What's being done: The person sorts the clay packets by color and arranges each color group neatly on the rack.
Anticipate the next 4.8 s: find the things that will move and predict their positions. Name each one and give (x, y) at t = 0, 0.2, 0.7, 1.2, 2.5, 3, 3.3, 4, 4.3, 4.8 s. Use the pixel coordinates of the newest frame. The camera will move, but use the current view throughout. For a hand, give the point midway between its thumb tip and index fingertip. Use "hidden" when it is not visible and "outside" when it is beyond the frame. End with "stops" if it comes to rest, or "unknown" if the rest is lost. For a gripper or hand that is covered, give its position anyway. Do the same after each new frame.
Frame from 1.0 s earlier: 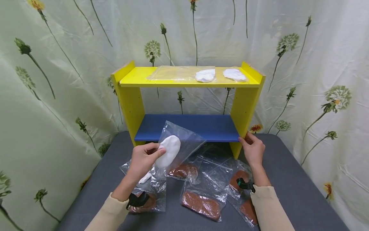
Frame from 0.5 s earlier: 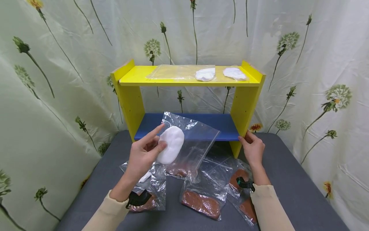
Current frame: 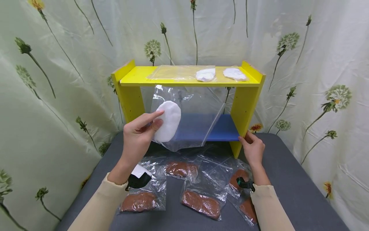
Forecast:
white clay packet: (167, 121) (165, 105) (157, 69) (150, 58) (144, 72) (142, 72) stops
left hand: (160, 119) (156, 101) (149, 61) (143, 48) (144, 73) (140, 72) (137, 83) (140, 131) (138, 147) (135, 170)

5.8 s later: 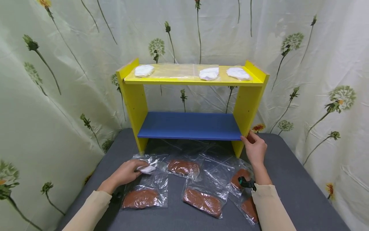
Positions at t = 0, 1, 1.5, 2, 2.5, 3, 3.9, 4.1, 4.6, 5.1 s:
white clay packet: (146, 169) (152, 152) (157, 143) (166, 125) (173, 98) (173, 59) (177, 64) (177, 70) stops
left hand: (143, 169) (146, 156) (151, 146) (159, 127) (166, 98) (169, 56) (173, 60) (172, 56) (182, 73) (175, 72)

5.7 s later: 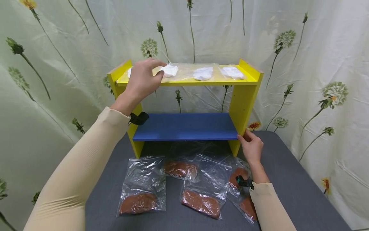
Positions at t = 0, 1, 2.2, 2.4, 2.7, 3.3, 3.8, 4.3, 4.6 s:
brown clay packet: (138, 203) (138, 203) (138, 203) (138, 204) (138, 203) (139, 203) (140, 196) (140, 186) (139, 180)
left hand: (162, 67) (155, 126) (146, 207) (145, 209) (144, 213) (142, 208) (140, 200) (138, 191) (137, 185)

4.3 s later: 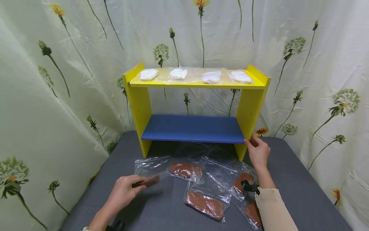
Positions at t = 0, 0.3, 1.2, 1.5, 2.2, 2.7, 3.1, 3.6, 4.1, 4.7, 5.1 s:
brown clay packet: (147, 182) (147, 176) (152, 149) (152, 139) (155, 124) (155, 129) (156, 129) (155, 127) stops
left hand: (145, 187) (145, 181) (149, 151) (149, 139) (152, 123) (151, 124) (159, 135) (160, 139) (156, 136) (150, 135) (136, 133)

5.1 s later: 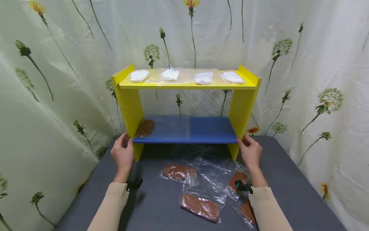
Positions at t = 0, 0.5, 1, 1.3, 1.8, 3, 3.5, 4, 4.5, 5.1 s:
brown clay packet: (247, 212) (247, 212) (247, 212) (247, 212) (247, 212) (247, 212) (252, 207) (248, 206) (238, 195) (232, 182)
right hand: (239, 135) (239, 136) (240, 135) (240, 135) (240, 137) (247, 191) (254, 209) (251, 207) (242, 197) (238, 186)

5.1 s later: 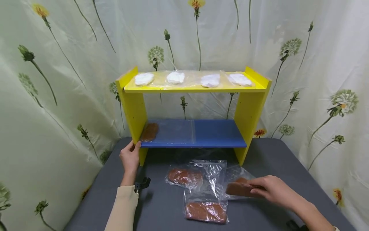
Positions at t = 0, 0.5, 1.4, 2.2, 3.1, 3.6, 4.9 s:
brown clay packet: (243, 190) (236, 162) (225, 123) (230, 130) stops
long brown clay packet: (206, 212) (201, 209) stops
small brown clay packet: (240, 182) (234, 180) (234, 187) stops
right hand: (248, 193) (243, 163) (228, 123) (229, 133) (228, 142) (228, 144) (226, 183)

